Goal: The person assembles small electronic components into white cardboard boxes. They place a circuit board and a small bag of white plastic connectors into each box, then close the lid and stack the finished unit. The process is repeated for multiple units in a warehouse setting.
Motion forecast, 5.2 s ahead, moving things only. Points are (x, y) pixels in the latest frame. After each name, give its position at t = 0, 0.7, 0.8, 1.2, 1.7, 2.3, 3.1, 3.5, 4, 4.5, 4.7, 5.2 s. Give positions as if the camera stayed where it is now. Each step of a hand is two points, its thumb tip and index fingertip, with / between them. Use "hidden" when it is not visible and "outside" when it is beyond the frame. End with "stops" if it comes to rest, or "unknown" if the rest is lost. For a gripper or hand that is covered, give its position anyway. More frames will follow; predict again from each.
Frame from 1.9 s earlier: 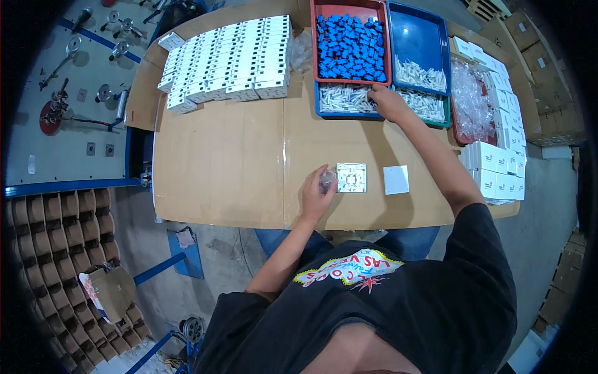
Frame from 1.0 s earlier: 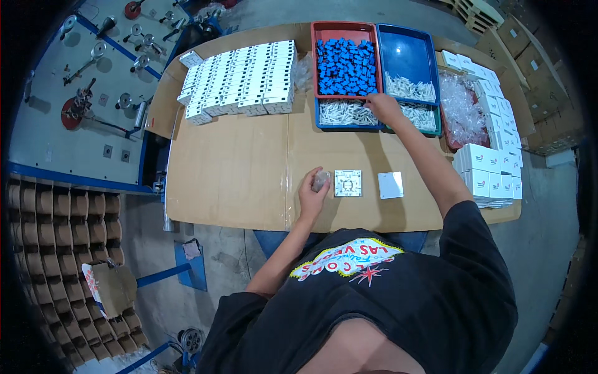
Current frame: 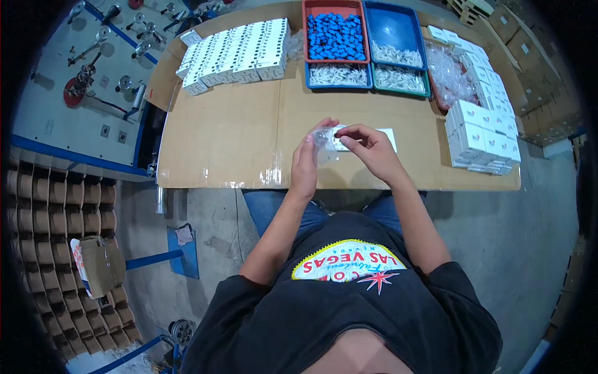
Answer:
small clear zip bag: (326, 143) (338, 162) (337, 160) (347, 156) (337, 148) (327, 159) (336, 162) (333, 166) (328, 168) (330, 173) (331, 175) (329, 169)
small white plastic anchor: hidden hidden hidden hidden hidden hidden (340, 138) (335, 152) (326, 156) (330, 166) (331, 170) (334, 177)
left hand: (310, 134)/(328, 120) (332, 155)/(345, 143) (341, 155)/(347, 145) (351, 140)/(357, 135) (341, 140)/(346, 142) (325, 152)/(335, 149) (328, 144)/(348, 151) (325, 147)/(346, 156) (314, 145)/(343, 160) (316, 148)/(342, 161) (317, 148)/(342, 162) (312, 149)/(341, 156)
right hand: (344, 140)/(340, 136) (350, 175)/(347, 173) (350, 174)/(347, 173) (358, 166)/(355, 169) (380, 142)/(376, 141) (395, 85)/(398, 85) (345, 136)/(342, 131) (341, 149)/(339, 144) (335, 154)/(333, 153) (324, 164)/(325, 173) (325, 165)/(329, 174) (372, 100)/(367, 101)

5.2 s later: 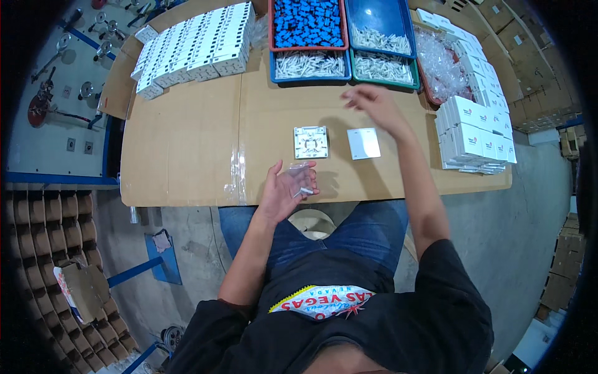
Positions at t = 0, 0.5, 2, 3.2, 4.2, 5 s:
left hand: (280, 159)/(314, 164) (292, 164)/(321, 174) (293, 156)/(322, 164) stops
right hand: (352, 95)/(345, 96) (388, 47)/(389, 46) (333, 153)/(332, 151) (297, 172)/(305, 173) (297, 169)/(307, 177) (317, 66)/(321, 63)

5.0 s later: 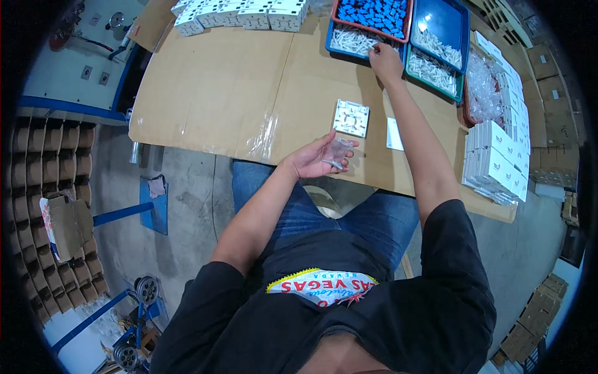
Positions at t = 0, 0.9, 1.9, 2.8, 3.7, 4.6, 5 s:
small white plastic anchor: hidden (358, 135) (341, 156) (336, 162) stops
right hand: (371, 49)/(374, 48) (365, 138)/(364, 133) (350, 147)/(348, 145) (340, 140)/(339, 142) (422, 64)/(423, 60) (352, 138)/(354, 135) (344, 148)/(345, 148)

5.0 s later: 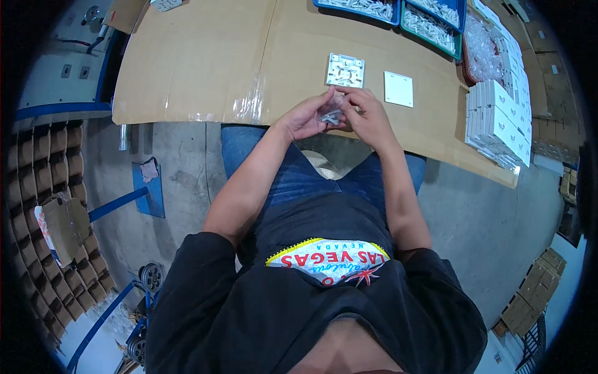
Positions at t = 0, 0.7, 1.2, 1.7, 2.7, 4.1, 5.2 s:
small clear zip bag: (331, 109) (398, 5) (435, 25) (438, 38) (419, 42) (369, 49) (342, 75)
left hand: (328, 86)/(346, 100) outside outside (435, 12)/(425, 2) (429, 24)/(421, 15) (356, 42)/(362, 44) (336, 78)/(334, 70)
right hand: (340, 103)/(341, 103) outside (463, 29)/(459, 19) (463, 35)/(457, 26) (445, 37)/(444, 29) (389, 51)/(389, 48) (349, 77)/(351, 73)

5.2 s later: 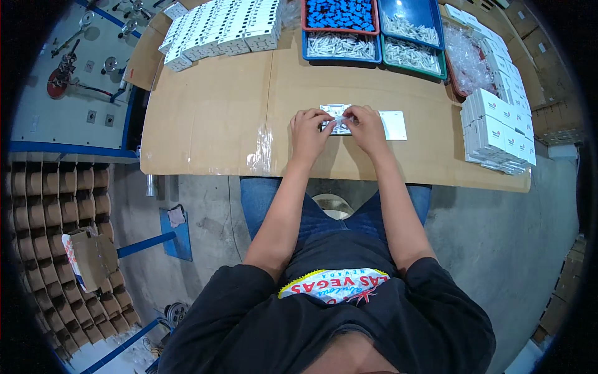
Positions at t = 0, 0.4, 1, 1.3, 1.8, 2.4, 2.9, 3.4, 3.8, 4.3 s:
left hand: (334, 125)/(331, 118) (328, 124)/(327, 119) (328, 122)/(325, 118) (330, 129)/(326, 122) (332, 140)/(327, 129) (335, 139)/(329, 129) (336, 141)/(330, 130) (336, 146)/(332, 119) (344, 149)/(333, 111) (347, 149)/(333, 112)
right hand: (345, 122)/(347, 118) (347, 125)/(348, 122) (346, 128)/(347, 126) (346, 130)/(347, 127) (347, 129)/(344, 127) (349, 126)/(345, 124) (346, 128)/(348, 127) (352, 131)/(355, 130) (358, 135)/(363, 135) (346, 9)/(346, 9)

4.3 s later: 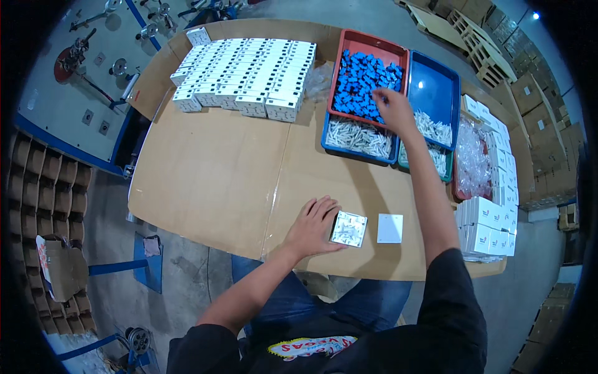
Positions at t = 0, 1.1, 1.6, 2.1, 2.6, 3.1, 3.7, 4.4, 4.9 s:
small clear zip bag: (349, 230) (349, 230) (349, 230) (349, 230) (349, 230) (349, 230) (349, 230) (349, 230) (340, 244)
white square plastic box base: (349, 229) (349, 229) (349, 229) (349, 229) (349, 229) (349, 229) (349, 229) (348, 226) (341, 249)
white square lid: (390, 228) (390, 228) (390, 228) (390, 228) (390, 228) (390, 228) (390, 228) (390, 222) (414, 238)
small blue connector: hidden (388, 163) (364, 216) (362, 217) (343, 215) (341, 215) (340, 213) (340, 211) (351, 234)
left hand: (345, 245)/(338, 208) (343, 243)/(338, 207) (342, 242)/(339, 206) (343, 241)/(339, 206) (343, 241)/(337, 205) (343, 241)/(337, 205) (339, 241)/(337, 206) (341, 237)/(336, 202) (320, 234)/(349, 221)
right hand: (375, 97)/(374, 94) (389, 166)/(386, 159) (376, 217)/(365, 210) (365, 222)/(366, 214) (343, 219)/(344, 208) (342, 219)/(343, 209) (341, 224)/(342, 210) (391, 229)/(402, 222) (426, 237)/(421, 225)

